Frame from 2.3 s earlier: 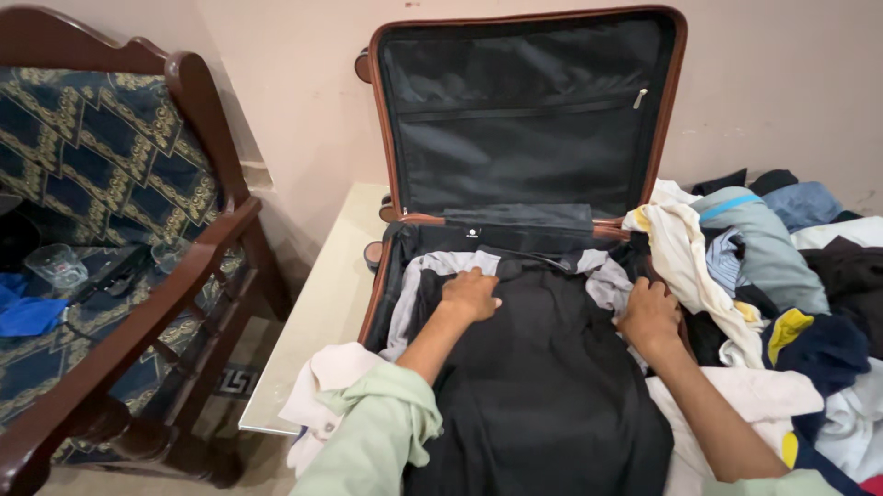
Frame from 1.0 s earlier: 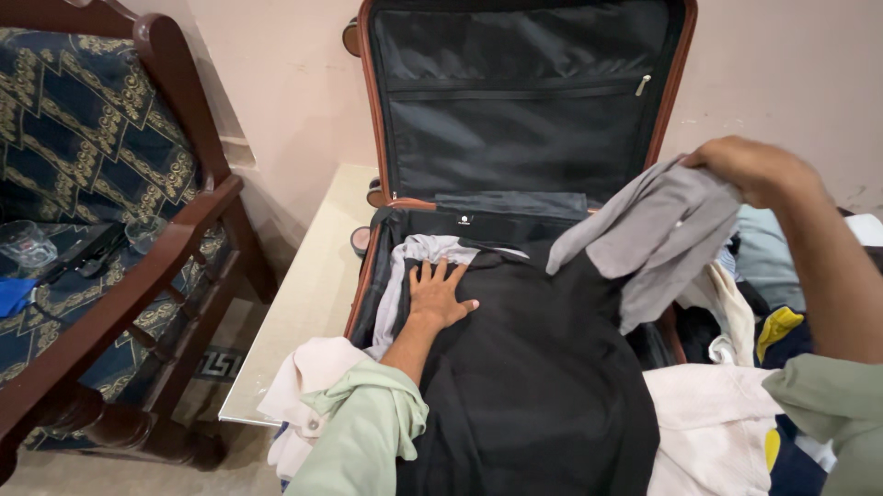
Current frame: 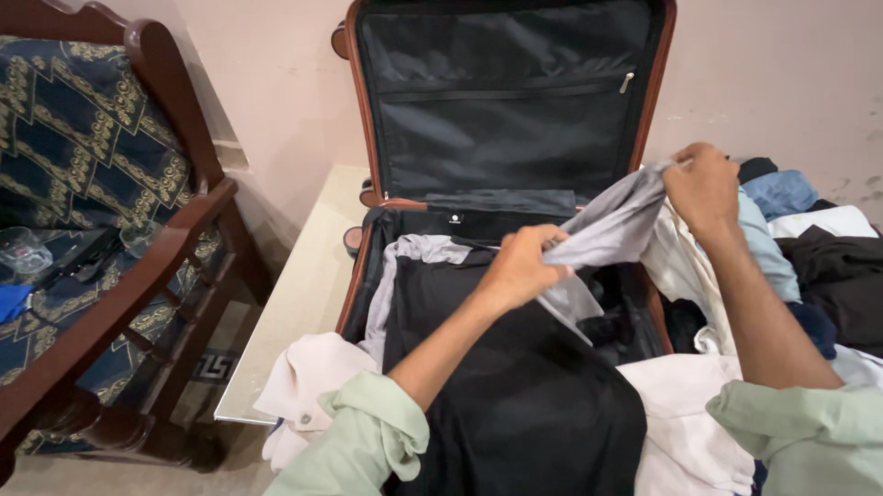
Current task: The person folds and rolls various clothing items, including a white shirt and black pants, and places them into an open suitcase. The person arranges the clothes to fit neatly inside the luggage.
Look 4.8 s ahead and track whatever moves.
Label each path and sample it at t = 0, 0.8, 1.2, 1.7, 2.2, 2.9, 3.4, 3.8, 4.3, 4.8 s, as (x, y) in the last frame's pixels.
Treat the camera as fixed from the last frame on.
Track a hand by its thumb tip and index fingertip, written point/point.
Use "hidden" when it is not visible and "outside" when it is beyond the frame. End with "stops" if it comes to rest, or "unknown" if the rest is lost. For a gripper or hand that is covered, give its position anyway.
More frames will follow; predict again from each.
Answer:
black shirt with light grey sleeves: (521, 369) (518, 362) (515, 350) (515, 339) (520, 339) (520, 338) (511, 341) (520, 335) stops
left hand: (565, 266)/(566, 236) (509, 297)/(531, 284) (488, 287)/(491, 272) (470, 262)/(472, 235) (467, 249)/(476, 220) (474, 232)/(478, 212) (543, 350)/(540, 315) (494, 260)/(501, 248) (491, 257)/(480, 239) (476, 243)/(470, 235)
right hand: (675, 169)/(677, 159) (626, 235)/(628, 230) (550, 263)/(551, 248) (575, 228)/(578, 217) (567, 255)/(562, 232) (575, 235)/(569, 225) (597, 270)/(593, 242) (619, 253)/(610, 239) (603, 268)/(584, 253) (574, 287)/(570, 271)

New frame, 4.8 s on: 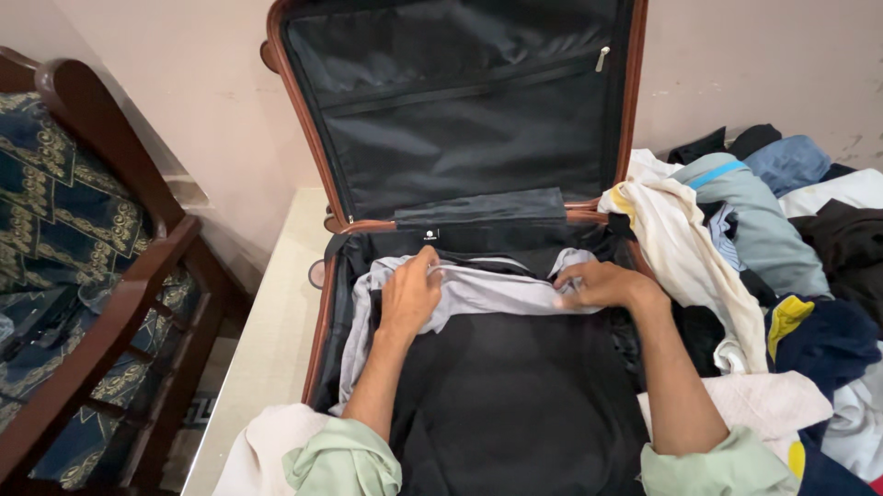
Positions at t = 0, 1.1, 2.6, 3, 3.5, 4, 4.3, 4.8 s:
left hand: (441, 274)/(433, 265) (436, 270)/(423, 268) (407, 257)/(400, 254) (401, 251)/(398, 246) (408, 265)/(402, 252) (407, 269)/(415, 256) (392, 251)/(401, 243) (411, 318)/(416, 264)
right hand: (561, 306)/(556, 286) (555, 247)/(564, 238) (576, 272)/(564, 266) (572, 290)/(565, 272) (611, 273)/(608, 271) (556, 267)/(548, 250) (578, 236)/(577, 229) (521, 309)/(517, 281)

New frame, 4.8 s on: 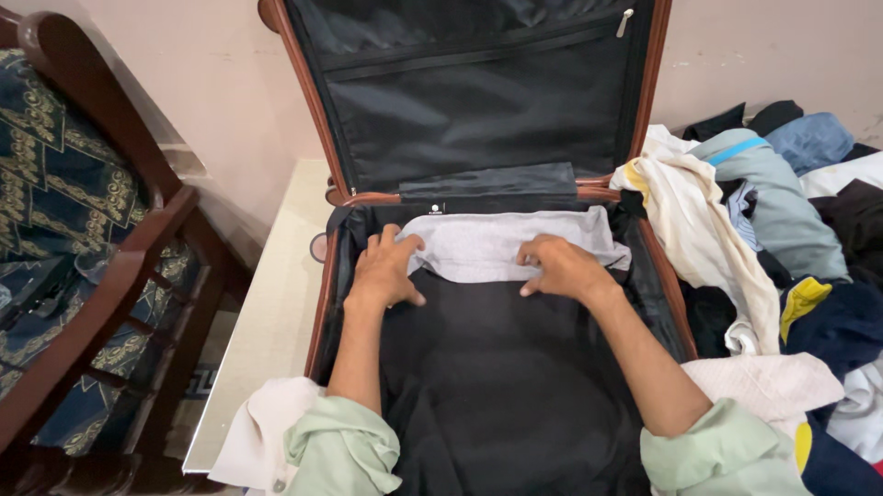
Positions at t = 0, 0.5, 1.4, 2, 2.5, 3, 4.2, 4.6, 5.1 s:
left hand: (415, 301)/(421, 245) (388, 270)/(404, 259) (357, 269)/(353, 258) (393, 273)/(404, 254) (355, 258)/(364, 233) (356, 266)/(357, 248) (402, 256)/(393, 239) (418, 265)/(412, 268) (438, 260)/(457, 232)
right hand: (529, 293)/(526, 264) (550, 295)/(542, 286) (511, 277)/(505, 248) (510, 275)/(504, 248) (513, 275)/(506, 248) (497, 279)/(491, 252) (460, 275)/(458, 277) (474, 275)/(478, 283) (462, 292)/(462, 237)

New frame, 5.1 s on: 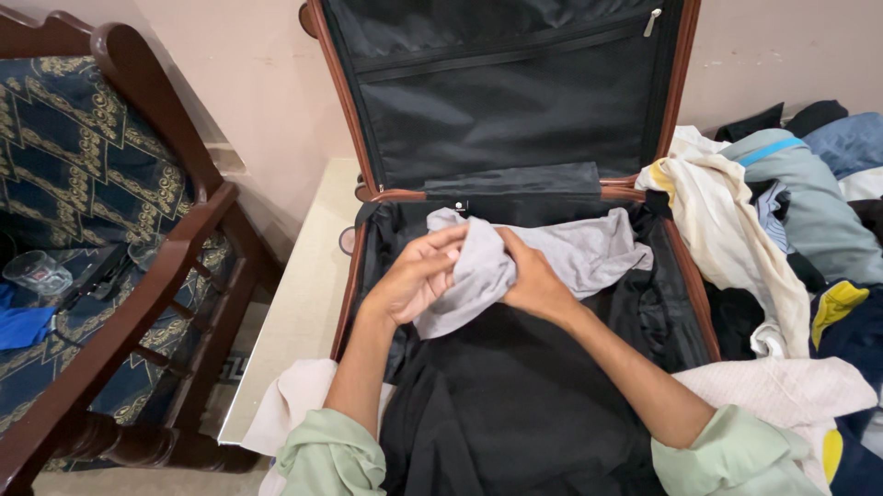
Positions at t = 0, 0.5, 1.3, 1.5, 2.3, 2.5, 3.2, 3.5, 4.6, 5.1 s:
black shirt with light grey sleeves: (517, 358) (517, 360) (518, 357) (519, 357) (517, 359) (520, 357) (522, 358) (519, 354) (530, 355) (531, 345)
left hand: (458, 251)/(477, 225) (463, 278)/(477, 234) (454, 260)/(463, 240) (483, 281)/(482, 243) (465, 261)/(461, 220) (473, 280)/(457, 234) (421, 269)/(431, 256) (415, 277)/(423, 261) (516, 285)/(504, 243) (513, 306)/(519, 255)
right hand: (480, 284)/(482, 231) (496, 287)/(494, 236) (541, 228)/(529, 208) (524, 239)/(516, 217) (568, 214)/(563, 197) (650, 193)/(650, 172) (676, 192)/(649, 171) (630, 224)/(635, 202) (722, 176)/(723, 179) (678, 172)/(666, 188)

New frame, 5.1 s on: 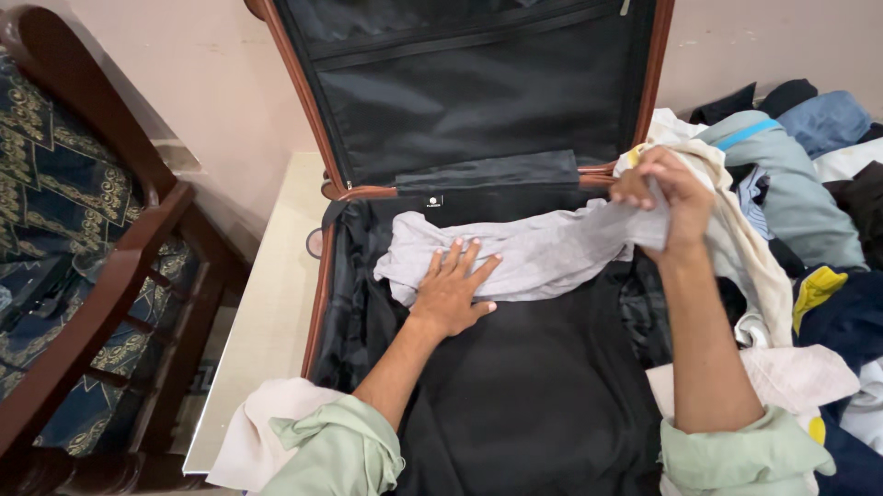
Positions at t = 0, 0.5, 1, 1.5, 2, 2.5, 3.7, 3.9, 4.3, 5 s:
left hand: (493, 309)/(497, 255) (495, 306)/(496, 256) (507, 285)/(507, 248) (502, 270)/(509, 249) (512, 298)/(516, 265) (429, 243)/(409, 229) (411, 238)/(394, 231) (408, 234)/(392, 228) (403, 231)/(387, 226) (464, 227)/(460, 212)
right hand: (661, 165)/(648, 182) (586, 229)/(570, 216) (569, 249)/(556, 235) (542, 239)/(550, 224) (543, 244)/(553, 232) (541, 256)/(548, 217) (559, 235)/(590, 231) (561, 235)/(593, 227) (556, 247)/(599, 246) (492, 230)/(497, 222)

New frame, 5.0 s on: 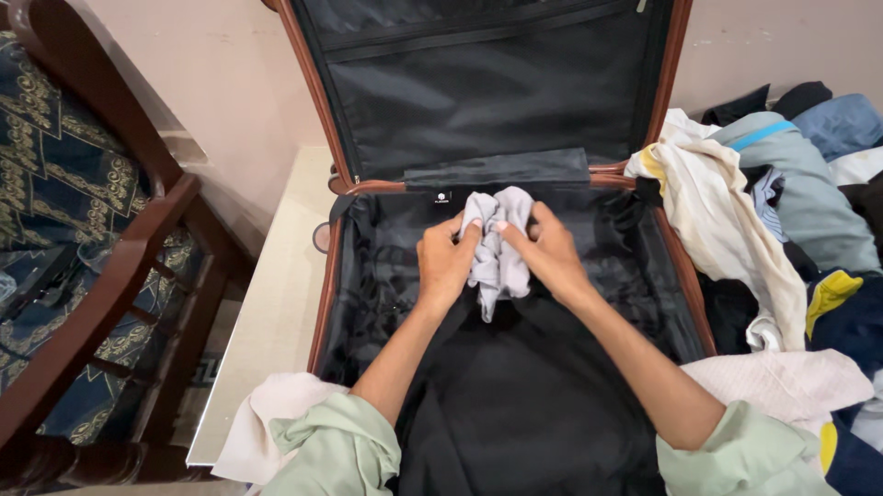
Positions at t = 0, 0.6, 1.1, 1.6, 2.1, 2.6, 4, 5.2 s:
black shirt with light grey sleeves: (510, 358) (509, 358) (508, 362) (513, 369) (514, 371) (515, 369) (524, 363) (547, 449)
left hand: (476, 222)/(472, 206) (473, 211)/(488, 216) (473, 226)/(476, 208) (461, 210)/(469, 199) (455, 213)/(451, 194) (463, 230)/(455, 214) (471, 238)/(443, 205) outside/(448, 482)
right hand: (505, 226)/(510, 217) (497, 234)/(494, 222) (529, 232)/(523, 221) (526, 221)/(508, 237) (529, 218)/(527, 209) (529, 227)/(540, 218) (535, 258)/(557, 208) (666, 410)/(681, 416)

